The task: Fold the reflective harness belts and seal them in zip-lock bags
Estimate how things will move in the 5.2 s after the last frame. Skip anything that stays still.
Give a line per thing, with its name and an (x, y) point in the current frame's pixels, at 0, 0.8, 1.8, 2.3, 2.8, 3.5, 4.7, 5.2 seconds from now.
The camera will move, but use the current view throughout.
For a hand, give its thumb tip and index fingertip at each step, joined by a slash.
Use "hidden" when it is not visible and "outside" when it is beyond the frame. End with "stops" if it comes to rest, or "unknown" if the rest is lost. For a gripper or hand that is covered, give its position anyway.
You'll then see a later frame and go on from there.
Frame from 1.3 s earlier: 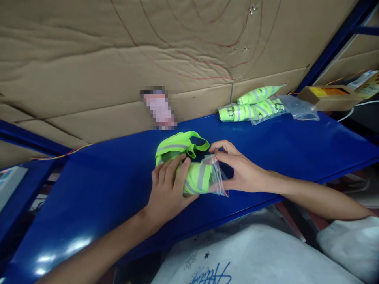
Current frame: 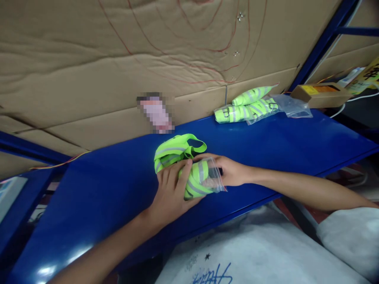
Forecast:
neon reflective harness belt: (198, 178) (198, 179) (208, 152) (218, 152) stops
clear zip-lock bag: (207, 177) (208, 179) hidden (207, 171) (313, 80) hidden (322, 94) (322, 94)
neon reflective harness belt: (251, 96) (251, 96) (251, 96) (251, 96) (251, 96) (251, 76) (191, 180) (190, 182)
clear zip-lock bag: (255, 95) (255, 95) (255, 95) (255, 95) (255, 95) (256, 65) (198, 195) (190, 187)
right hand: (204, 190)/(198, 178) (203, 197)/(195, 174) (209, 151)/(207, 153) (222, 174)/(213, 144) (336, 84)/(365, 70) (271, 59)/(266, 58) (199, 201)/(208, 191) (200, 180)/(214, 177)

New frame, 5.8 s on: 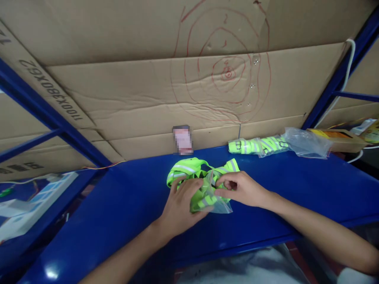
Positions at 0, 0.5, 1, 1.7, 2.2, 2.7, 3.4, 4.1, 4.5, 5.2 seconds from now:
neon reflective harness belt: (205, 197) (212, 197) (214, 196) (212, 199) (214, 194) (253, 135) (277, 139) (296, 142) stops
clear zip-lock bag: (211, 199) (207, 199) (207, 200) (209, 203) (209, 202) (202, 189) (213, 194) (208, 199) (288, 121) (295, 147)
left hand: (208, 204)/(204, 184) (209, 207)/(206, 196) (207, 204)/(209, 182) (212, 207)/(215, 190) (209, 205)/(213, 186) (200, 191)/(196, 171) (201, 196)/(203, 175) (209, 202)/(205, 176) (209, 206)/(217, 190) (207, 205)/(217, 195)
right hand: (214, 193)/(218, 190) (213, 204)/(211, 191) (215, 208)/(211, 192) (213, 208)/(209, 198) (215, 206)/(213, 194) (271, 131)/(269, 130) unknown

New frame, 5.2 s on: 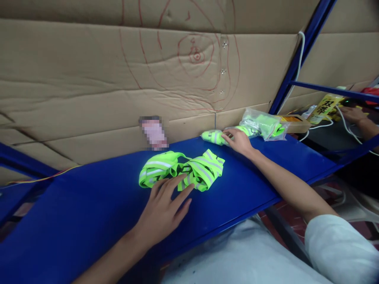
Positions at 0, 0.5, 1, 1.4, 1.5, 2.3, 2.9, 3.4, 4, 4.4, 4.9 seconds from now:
neon reflective harness belt: (217, 137) (212, 140) (195, 158) (193, 163) (194, 163) (194, 165) (210, 162) (196, 179) (192, 175) (193, 182) (216, 131)
clear zip-lock bag: (219, 137) (214, 140) (197, 164) (193, 172) (194, 172) (193, 168) (209, 161) (200, 174) (196, 172) (197, 179) (177, 162)
left hand: (185, 198)/(194, 186) (186, 200)/(195, 191) (195, 199)/(196, 194) (196, 190)/(195, 193) (196, 190)/(194, 194) (183, 185)/(181, 193) (190, 195)/(184, 184) (184, 199)/(181, 176) (178, 194)/(181, 171) (179, 197)/(186, 173) (168, 190)/(163, 164)
right hand: (223, 136)/(222, 134) (221, 148)/(221, 147) (201, 166)/(202, 164) (190, 182)/(188, 183) (191, 181)/(189, 183) (215, 163)/(206, 162) (226, 143)/(237, 140) (219, 160)/(221, 154) (208, 172)/(201, 164) (203, 188)/(198, 176) (220, 136)/(219, 133)

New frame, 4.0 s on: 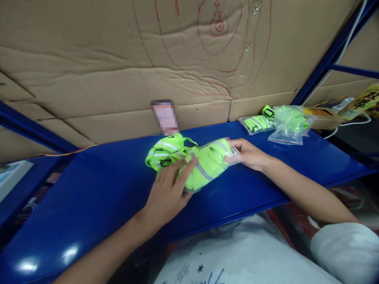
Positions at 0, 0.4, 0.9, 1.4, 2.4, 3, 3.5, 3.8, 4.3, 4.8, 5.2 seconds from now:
neon reflective harness belt: (206, 164) (205, 171) (234, 120) (222, 139) stops
clear zip-lock bag: (213, 162) (211, 169) (194, 149) (205, 158) (286, 132) (289, 131) stops
neon reflective harness belt: (256, 124) (256, 124) (256, 124) (256, 124) (256, 124) (257, 120) (221, 125) (197, 161) (199, 159) stops
clear zip-lock bag: (255, 125) (255, 125) (255, 125) (255, 125) (255, 125) (255, 120) (223, 127) (197, 164) stops
left hand: (189, 181)/(195, 159) (189, 184)/(199, 162) (180, 177)/(176, 150) (189, 177)/(189, 156) (193, 177)/(197, 163) (193, 181)/(198, 174) (200, 191)/(204, 188) (199, 181)/(199, 190) (200, 180)/(198, 187) (200, 182)/(198, 188) (201, 184)/(198, 192)
right hand: (222, 163)/(214, 154) (214, 179)/(210, 166) (237, 125)/(235, 123) (236, 139)/(223, 127) (275, 120)/(283, 116) (247, 126)/(248, 128) (238, 142)/(237, 141) (204, 188)/(202, 186) (203, 182)/(204, 183) (204, 184)/(206, 185) (203, 192)/(207, 187)

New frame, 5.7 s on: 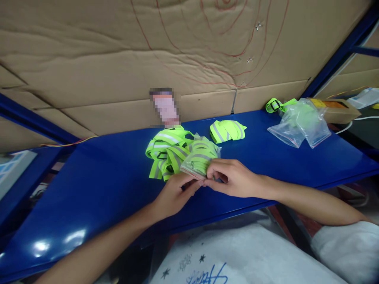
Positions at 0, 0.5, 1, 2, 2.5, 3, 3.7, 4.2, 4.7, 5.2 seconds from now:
neon reflective harness belt: (201, 156) (205, 161) (213, 175) (206, 167) (213, 171) (216, 173) (253, 117) (267, 114) (264, 87) (227, 117)
clear zip-lock bag: (200, 160) (207, 167) (226, 178) (217, 166) (222, 168) (225, 171) (192, 141) (200, 150) (200, 155) (202, 158)
left hand: (203, 182)/(204, 187) (201, 190)/(206, 193) (207, 192)/(193, 161) (189, 175)/(198, 162) (199, 186)/(206, 169) (199, 186)/(206, 170) (178, 165)/(174, 143) (188, 175)/(185, 158) (194, 172)/(188, 155) (195, 173)/(193, 159)
right hand: (206, 185)/(212, 182) (217, 178)/(222, 183) (230, 152)/(239, 158) (223, 181)/(210, 161) (230, 178)/(212, 166) (227, 185)/(216, 173) (267, 101)/(256, 107) (282, 97)/(266, 101) (284, 89)/(270, 90) (250, 111)/(252, 123)

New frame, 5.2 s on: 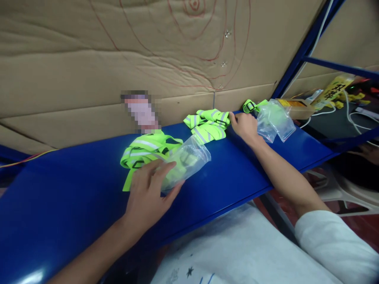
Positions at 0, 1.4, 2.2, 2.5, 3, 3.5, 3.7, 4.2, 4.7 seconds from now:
neon reflective harness belt: (262, 109) (262, 109) (265, 81) (265, 73) (192, 124) (193, 144) stops
clear zip-lock bag: (185, 162) (256, 127) hidden hidden hidden hidden hidden hidden hidden
pile of clear zip-lock bags: hidden (265, 128) (273, 134) (273, 134) (273, 134) (274, 139) (274, 132) (268, 114) (267, 114)
left hand: (178, 178)/(174, 164) (183, 183)/(183, 182) (180, 197)/(196, 197) (181, 198)/(197, 197) (180, 197)/(197, 194) (186, 198)/(198, 193) (186, 195)/(196, 191) (184, 196)/(196, 194) (182, 199)/(196, 197)
right hand: (228, 112)/(232, 124) (269, 127)/(272, 117) unknown

